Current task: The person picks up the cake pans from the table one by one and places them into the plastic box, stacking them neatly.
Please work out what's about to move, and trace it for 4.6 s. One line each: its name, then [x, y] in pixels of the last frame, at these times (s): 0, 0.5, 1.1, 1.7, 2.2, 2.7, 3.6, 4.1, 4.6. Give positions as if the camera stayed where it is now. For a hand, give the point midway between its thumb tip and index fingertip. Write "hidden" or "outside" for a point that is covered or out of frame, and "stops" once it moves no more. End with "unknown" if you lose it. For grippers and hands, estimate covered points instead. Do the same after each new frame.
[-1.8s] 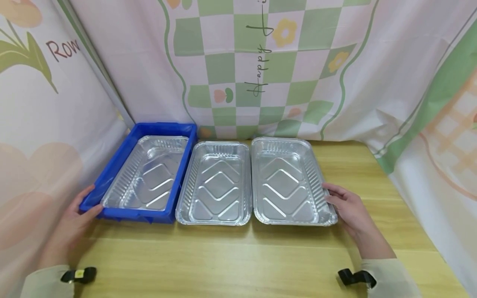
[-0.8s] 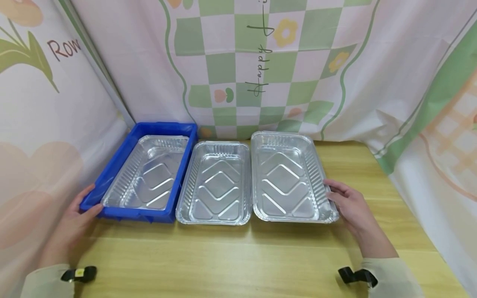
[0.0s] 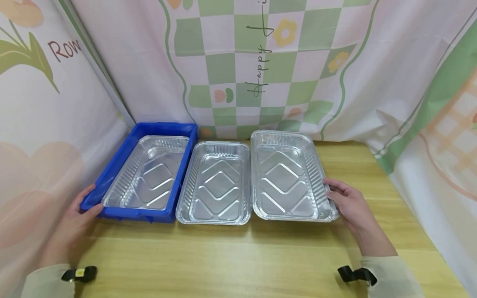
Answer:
aluminum foil cake pan: [288, 175] [288, 174] [285, 173] [279, 172] [274, 172] [270, 172] [265, 171] [261, 171] [257, 170]
right hand: [332, 186] [332, 185] [329, 183] [324, 181] [319, 181] [316, 181] [310, 180] [306, 178] [302, 177]

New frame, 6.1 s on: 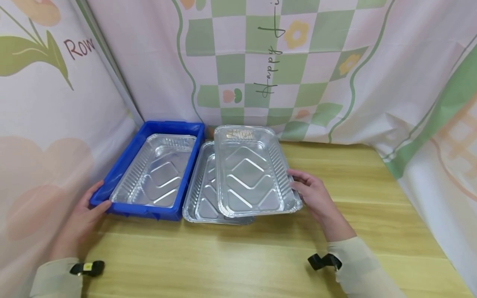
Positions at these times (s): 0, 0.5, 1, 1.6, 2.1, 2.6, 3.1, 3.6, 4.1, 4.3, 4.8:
aluminum foil cake pan: [253, 171] [250, 171] [247, 170] [242, 170] [238, 170] [232, 171] [227, 171] [219, 171] [211, 169] [207, 169] [199, 169]
right hand: [298, 178] [296, 178] [293, 177] [288, 175] [284, 175] [279, 174] [273, 174] [266, 173] [259, 170] [255, 170] [246, 169]

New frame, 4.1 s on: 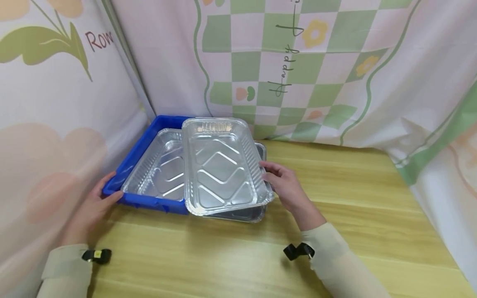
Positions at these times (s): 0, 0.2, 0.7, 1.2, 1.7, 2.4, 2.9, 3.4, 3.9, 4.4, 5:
aluminum foil cake pan: [222, 166] [218, 165] [210, 166] [201, 164] [190, 161] [181, 156] [176, 155] [170, 154] [166, 153] [165, 154] [165, 158]
right hand: [270, 169] [266, 168] [257, 168] [248, 166] [238, 163] [227, 159] [220, 157] [211, 157] [204, 156] [197, 157] [192, 160]

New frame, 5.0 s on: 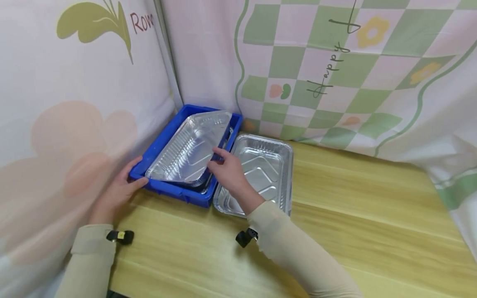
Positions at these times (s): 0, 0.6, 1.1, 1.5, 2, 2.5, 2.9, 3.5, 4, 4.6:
right hand: [221, 155] [224, 158] [238, 160] [249, 162] [260, 165] [271, 166] [279, 168] [289, 171] [299, 172] [304, 177]

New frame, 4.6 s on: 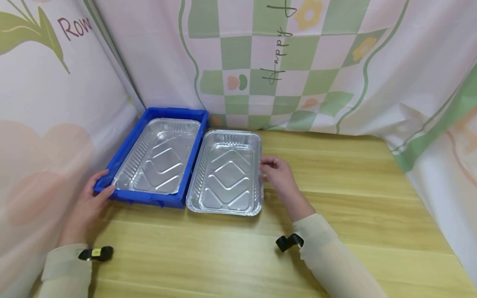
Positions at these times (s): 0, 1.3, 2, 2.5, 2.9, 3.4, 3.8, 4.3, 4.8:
right hand: [270, 163] [269, 174] [269, 176] [269, 177] [269, 176] stops

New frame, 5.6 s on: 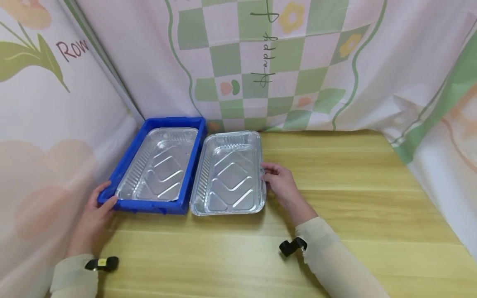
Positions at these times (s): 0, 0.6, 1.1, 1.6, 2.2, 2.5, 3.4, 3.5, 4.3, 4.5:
aluminum foil cake pan: [230, 173] [230, 171] [230, 169] [229, 167] [229, 164] [229, 162] [225, 157] [226, 157] [221, 156] [221, 156]
right hand: [271, 172] [271, 170] [272, 168] [271, 167] [272, 164] [272, 164] [268, 159] [269, 159] [265, 157] [265, 156]

